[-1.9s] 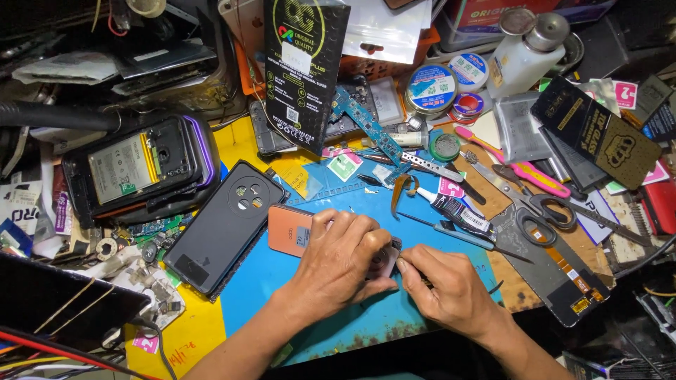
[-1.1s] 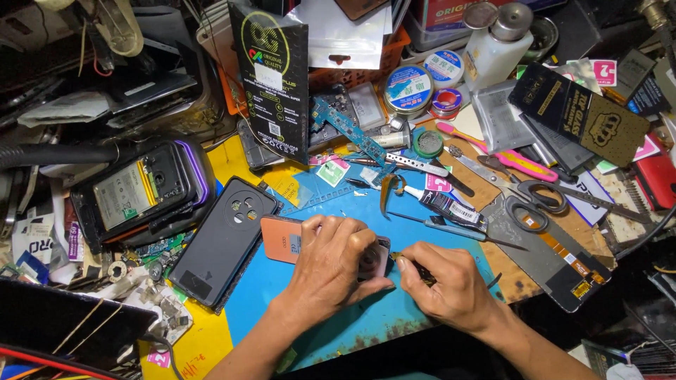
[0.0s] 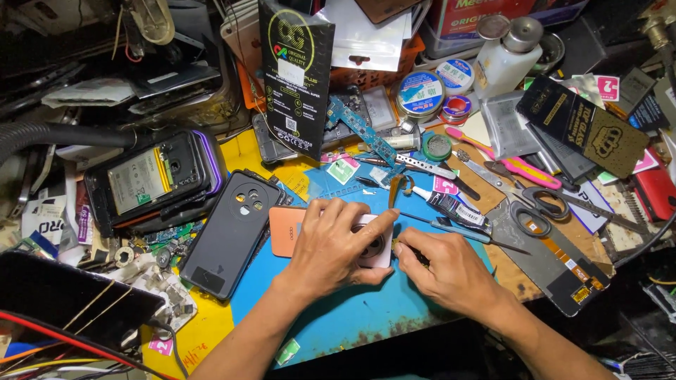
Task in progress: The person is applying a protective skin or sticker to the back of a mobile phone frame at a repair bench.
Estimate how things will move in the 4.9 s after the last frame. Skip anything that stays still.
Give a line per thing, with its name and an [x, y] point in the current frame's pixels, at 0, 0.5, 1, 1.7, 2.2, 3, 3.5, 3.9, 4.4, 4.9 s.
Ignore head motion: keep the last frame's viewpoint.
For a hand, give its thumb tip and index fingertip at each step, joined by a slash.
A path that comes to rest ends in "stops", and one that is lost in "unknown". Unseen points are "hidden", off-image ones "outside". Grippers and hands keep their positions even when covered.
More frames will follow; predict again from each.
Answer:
orange and white smartphone: [322, 234] [326, 234] [325, 235] [341, 243] [339, 241] [343, 235] [336, 231] [336, 230] [336, 240] [329, 256]
thin dark pry tool: [414, 253] [411, 270] [410, 275] [427, 259] [423, 257] [422, 235] [410, 226] [407, 225] [478, 119] [544, 20]
left hand: [397, 267]/[393, 212] [391, 263]/[394, 215] [395, 267]/[393, 216] [391, 258]/[386, 197] [390, 248]/[380, 192] [393, 250]/[383, 203] [387, 236]/[381, 208] [380, 227]/[380, 209] [375, 222]/[375, 204] [384, 250]/[387, 228]
right hand: [399, 249]/[411, 262] [399, 265]/[408, 276] [397, 272]/[410, 280] [410, 252]/[421, 271] [406, 249]/[412, 271] [409, 234]/[415, 243] [396, 227]/[418, 234] [396, 226]/[417, 234] [510, 89]/[498, 75] [546, 25]/[543, 14]

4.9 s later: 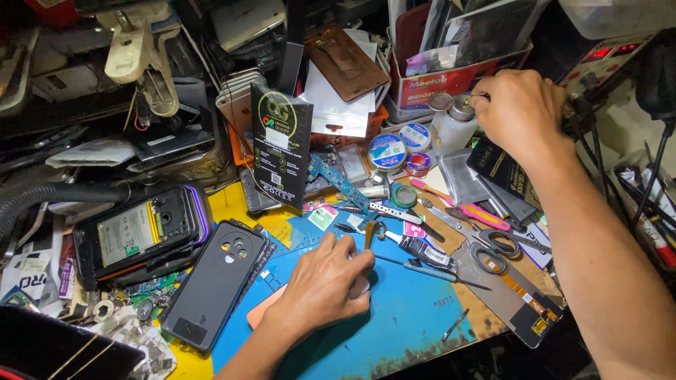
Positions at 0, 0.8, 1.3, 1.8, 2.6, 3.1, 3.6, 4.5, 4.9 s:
orange and white smartphone: [312, 298] [308, 304] [306, 303] [307, 303] [305, 303] [306, 305] [308, 305] [314, 274] [316, 266]
thin dark pry tool: [477, 97] [379, 282] [376, 282] [380, 284] [376, 283] [375, 290] [375, 287] [391, 242] [361, 252]
left hand: [362, 289]/[364, 269] [359, 299]/[362, 276] [357, 299]/[358, 278] [358, 299]/[357, 278] [358, 300]/[359, 275] [356, 296]/[357, 276] [355, 297]/[357, 275] [345, 242]/[319, 230] [347, 254]/[321, 241]
right hand: [479, 101]/[476, 93] [379, 284]/[380, 296] [374, 284]/[373, 296] [379, 285]/[381, 298] [374, 283]/[372, 295] [371, 289]/[377, 304] [371, 285]/[385, 302] [376, 240]/[375, 240] [354, 251]/[352, 248]

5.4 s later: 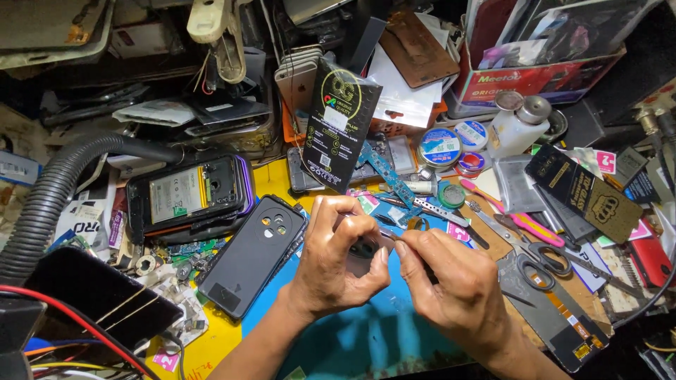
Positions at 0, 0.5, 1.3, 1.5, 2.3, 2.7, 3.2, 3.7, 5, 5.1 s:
orange and white smartphone: [364, 250] [368, 255] [367, 254] [364, 254] [363, 264] [365, 267] [363, 260] stops
thin dark pry tool: [407, 248] [418, 263] [407, 253] [421, 261] [402, 268] [400, 266] [403, 257] [406, 263] [404, 265] [403, 269]
left hand: [380, 249]/[374, 231] [390, 258]/[378, 234] [388, 258]/[376, 231] [387, 257]/[372, 232] [383, 269]/[371, 245] [388, 271]/[380, 253] [390, 260]/[379, 240] [378, 258]/[380, 238] [392, 253]/[382, 242] [398, 252]/[381, 242]
right hand: [400, 246]/[400, 249] [406, 261]/[406, 261] [403, 256]/[401, 259] [415, 260]/[415, 258] [398, 269]/[399, 261] [419, 276]/[398, 271] [399, 258]/[402, 255] [398, 261]/[398, 260] [396, 265]/[397, 267] [396, 271]/[397, 270]

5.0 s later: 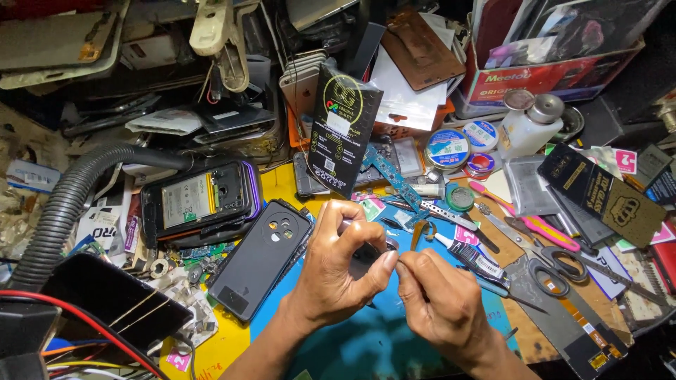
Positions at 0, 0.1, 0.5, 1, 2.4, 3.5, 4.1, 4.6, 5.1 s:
orange and white smartphone: [365, 258] [366, 259] [367, 259] [366, 260] [365, 266] [364, 268] [354, 266] stops
thin dark pry tool: [406, 266] [405, 271] [412, 267] [402, 271] [408, 278] [409, 294] [416, 288] [399, 286] [397, 278]
left hand: [391, 255]/[382, 244] [398, 254]/[381, 243] [394, 252]/[381, 246] [390, 254]/[382, 246] [389, 262]/[381, 249] [383, 269]/[380, 251] [380, 259]/[365, 247] [382, 257]/[374, 244] [363, 249]/[354, 238]
right hand: [397, 266]/[399, 268] [398, 272]/[399, 271] [403, 265]/[406, 268] [400, 275]/[401, 279] [401, 273]/[405, 278] [398, 286]/[400, 287] [409, 282]/[408, 283] [393, 280]/[394, 286] [392, 274]/[395, 277]

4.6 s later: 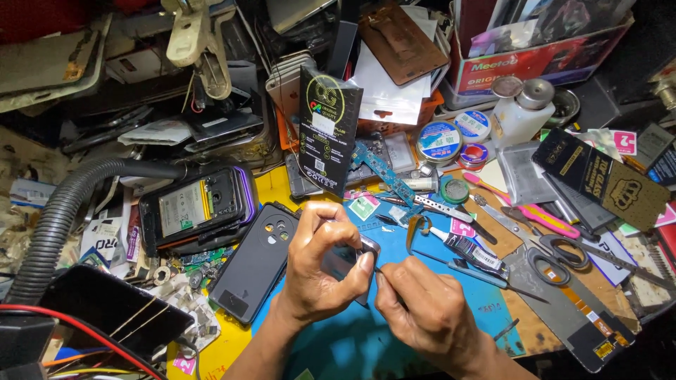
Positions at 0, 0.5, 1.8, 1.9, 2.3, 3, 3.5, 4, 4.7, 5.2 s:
orange and white smartphone: [346, 262] [345, 264] [350, 268] [343, 267] [293, 270] [292, 230] [291, 233] [320, 254] [280, 227] [281, 230]
thin dark pry tool: [389, 283] [384, 275] [392, 284] [394, 300] hidden hidden hidden hidden hidden hidden
left hand: [368, 255]/[358, 242] [349, 248]/[339, 238] [374, 262]/[365, 246] [358, 252]/[345, 241] [262, 237]/[261, 210] [215, 213]/[278, 172] [226, 218]/[268, 162] [284, 208]/[308, 184] [215, 211]/[267, 169] [224, 203]/[279, 174]
right hand: [383, 276]/[384, 283] [379, 271]/[383, 274] [384, 277]/[387, 287] [387, 296]/[390, 299] [342, 293]/[349, 270] [298, 276]/[314, 201] [304, 276]/[312, 209] [344, 244]/[339, 259] [307, 294]/[306, 235] [327, 263]/[321, 250]

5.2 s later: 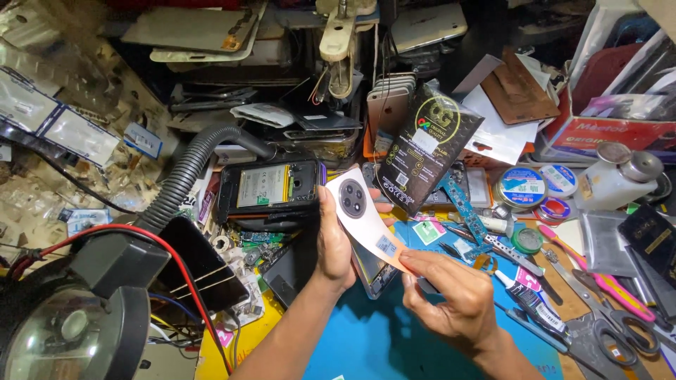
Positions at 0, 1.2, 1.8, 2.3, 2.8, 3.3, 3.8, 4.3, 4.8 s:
orange and white smartphone: [364, 232] [420, 256] [416, 261] [427, 267] [425, 264] [424, 275] [421, 270] [428, 278] [420, 299]
left hand: [319, 193]/[368, 180] [429, 269]/[423, 191] [426, 263]/[426, 195] [419, 281]/[438, 206] [427, 278]/[439, 206] [419, 265]/[425, 192] [408, 258]/[424, 189] [412, 245]/[422, 207] [422, 267]/[448, 244]
right hand: [406, 276]/[402, 262] [422, 279]/[425, 248] [420, 278]/[421, 251] [423, 278]/[431, 253] [426, 274]/[430, 256] [448, 260]/[449, 242] [434, 294]/[438, 267] [477, 303]/[474, 283] [497, 352]/[481, 303]

